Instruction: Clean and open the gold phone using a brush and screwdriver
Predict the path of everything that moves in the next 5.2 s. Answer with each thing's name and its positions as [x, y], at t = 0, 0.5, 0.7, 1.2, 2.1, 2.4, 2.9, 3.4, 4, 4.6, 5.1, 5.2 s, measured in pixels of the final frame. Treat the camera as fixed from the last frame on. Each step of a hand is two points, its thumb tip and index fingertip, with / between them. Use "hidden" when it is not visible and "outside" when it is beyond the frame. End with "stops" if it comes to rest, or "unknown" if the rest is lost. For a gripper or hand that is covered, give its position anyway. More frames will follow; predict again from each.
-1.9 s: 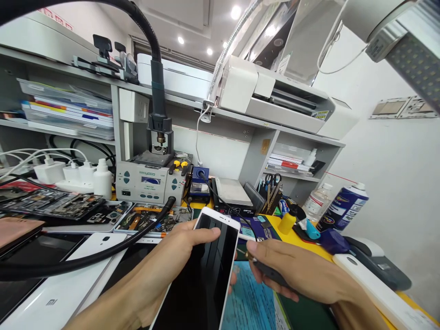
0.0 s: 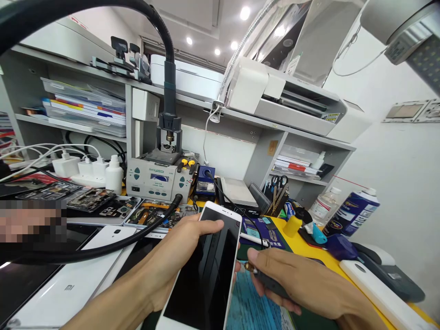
white-fronted smartphone: [205, 270] [204, 268] [203, 268] [202, 267] [201, 261] [200, 255] [198, 253] [198, 249] [196, 244] [195, 239] [190, 234] [188, 231]
gray electric screwdriver tool: [272, 284] [267, 288] [265, 290] [266, 298] [258, 302] [256, 295] [254, 301] [252, 308] [248, 305] [242, 286] [238, 273] [236, 267]
left hand: [228, 224]/[234, 231] [226, 221]/[232, 227] [226, 220]/[233, 225] [221, 218]/[221, 236] [217, 216]/[229, 237] [215, 212]/[227, 232] [212, 211]/[225, 231] [209, 209]/[223, 226] [206, 206]/[218, 218] [202, 203]/[214, 214] [189, 196]/[203, 203] [184, 195]/[200, 199]

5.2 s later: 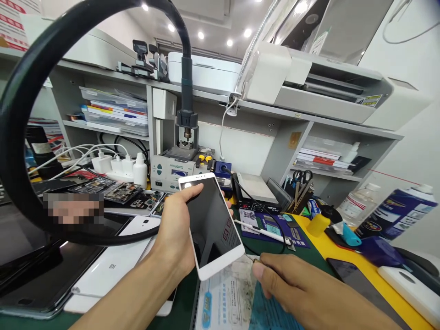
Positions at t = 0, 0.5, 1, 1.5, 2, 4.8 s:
white-fronted smartphone: [210, 225] [204, 220] [201, 219] stops
gray electric screwdriver tool: [260, 263] [257, 253] [270, 266] [268, 268] [259, 274] hidden
left hand: [205, 190]/[220, 194] [195, 186]/[215, 183] [193, 187]/[208, 182] [191, 185]/[210, 181] [187, 188]/[204, 177] [185, 182]/[207, 179]
right hand: [255, 260]/[263, 295] [256, 246]/[266, 286] [249, 247]/[259, 284] [251, 256]/[257, 288] [249, 258]/[252, 297] unknown

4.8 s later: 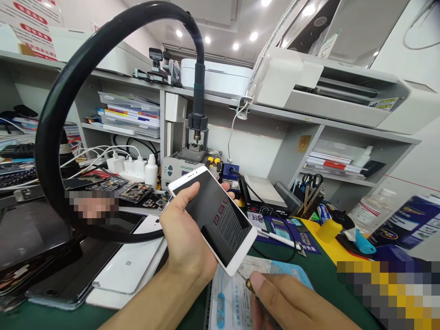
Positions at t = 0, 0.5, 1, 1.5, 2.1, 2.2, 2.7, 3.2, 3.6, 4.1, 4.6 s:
gray electric screwdriver tool: hidden hidden [277, 309] [281, 301] [287, 293] [287, 293] [291, 296] [296, 289] [301, 289] stops

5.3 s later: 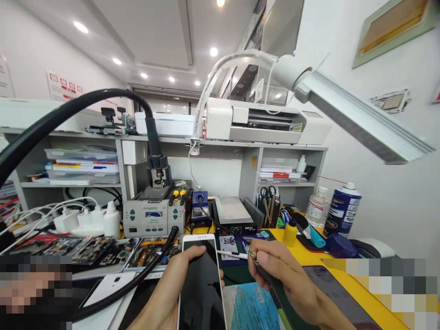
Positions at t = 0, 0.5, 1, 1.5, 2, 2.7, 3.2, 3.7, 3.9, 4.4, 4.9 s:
white-fronted smartphone: [201, 289] [203, 290] [204, 304] [204, 310] stops
gray electric screwdriver tool: [265, 277] [271, 272] [268, 256] [271, 252] [243, 242] [171, 253] [172, 259] [168, 259] [167, 260] [174, 266] [166, 281]
white toothbrush with black grip: [237, 255] [237, 255] [237, 255] [237, 255] [237, 254] [237, 254] [240, 225] [236, 228] [227, 234] [225, 234] [234, 226]
left hand: [208, 247]/[218, 263] [207, 245]/[197, 239] [205, 260]/[196, 258] [216, 253]/[205, 250] [256, 245]/[249, 238] [185, 253]/[185, 235] [184, 251]/[189, 249] [183, 247]/[179, 265] [183, 246]/[179, 268] [187, 249]/[180, 273] [183, 244]/[185, 262]
right hand: [254, 253]/[257, 281] [260, 252]/[258, 279] [266, 235]/[258, 258] [269, 212]/[261, 215] [259, 218]/[245, 214] [245, 254]/[247, 253] [247, 228]/[249, 248] [240, 232]/[249, 252] [236, 238]/[241, 260] [235, 239]/[241, 262] [240, 234]/[245, 256]

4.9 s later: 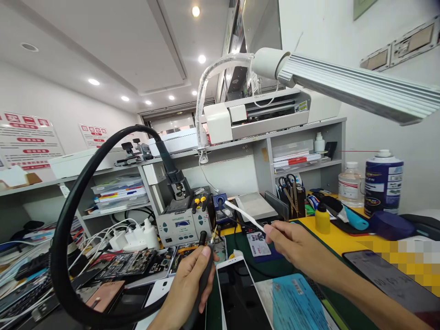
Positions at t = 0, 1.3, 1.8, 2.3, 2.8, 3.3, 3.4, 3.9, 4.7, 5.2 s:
white-fronted smartphone: [241, 299] [241, 299] [241, 299] [241, 299] [241, 299] [241, 299] [241, 299] [236, 292] [235, 290] [238, 299]
gray electric screwdriver tool: [202, 280] [188, 272] [187, 274] [193, 272] [193, 275] [197, 287] [201, 291] [195, 275] [194, 269] [198, 285]
white toothbrush with black grip: [254, 222] [255, 254] [261, 246] [263, 278] [262, 247] [267, 241] [265, 236] [276, 288] [268, 264] [265, 242]
left hand: [210, 245]/[217, 262] [196, 236]/[200, 247] [196, 237]/[200, 247] [200, 238]/[204, 250] [201, 238]/[205, 250] [226, 269]/[217, 265] [229, 274]/[221, 266] [218, 255]/[212, 243] [219, 255]/[213, 243] [223, 265]/[217, 258]
right hand: [261, 228]/[272, 249] [264, 260]/[278, 273] [267, 253]/[277, 265] [272, 256]/[286, 269] [272, 248]/[281, 256] [274, 240]/[286, 253] [275, 234]/[288, 250] [299, 277]/[303, 278] [285, 256]/[295, 264] [275, 248]/[283, 256]

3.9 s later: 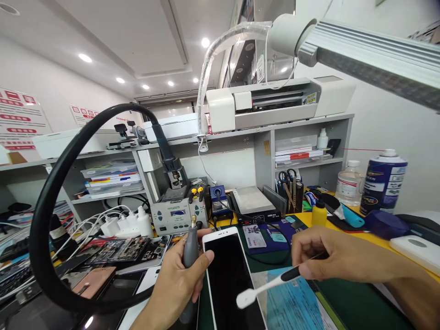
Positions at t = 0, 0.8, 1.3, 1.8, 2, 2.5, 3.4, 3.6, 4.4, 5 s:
white-fronted smartphone: [232, 284] [232, 282] [233, 290] [238, 298] stops
gray electric screwdriver tool: [190, 266] [190, 260] [193, 275] [192, 282] stops
white toothbrush with black grip: [275, 282] [268, 258] [264, 236] [265, 238] [258, 249] [253, 272] [248, 278] [264, 315] [272, 317] [274, 297]
left hand: [216, 247]/[209, 234] [216, 247]/[209, 234] [219, 256]/[212, 249] [216, 263]/[214, 254] [215, 265]/[214, 255] [213, 267]/[214, 254] [215, 268]/[213, 257] stops
right hand: [299, 272]/[301, 272] [285, 251]/[293, 258] [274, 242]/[281, 250] [268, 241]/[275, 253] [266, 241]/[274, 253] [264, 259]/[273, 266] [276, 295]/[283, 300] [286, 298]/[289, 302] [291, 299]/[293, 306] [293, 285]/[293, 291]

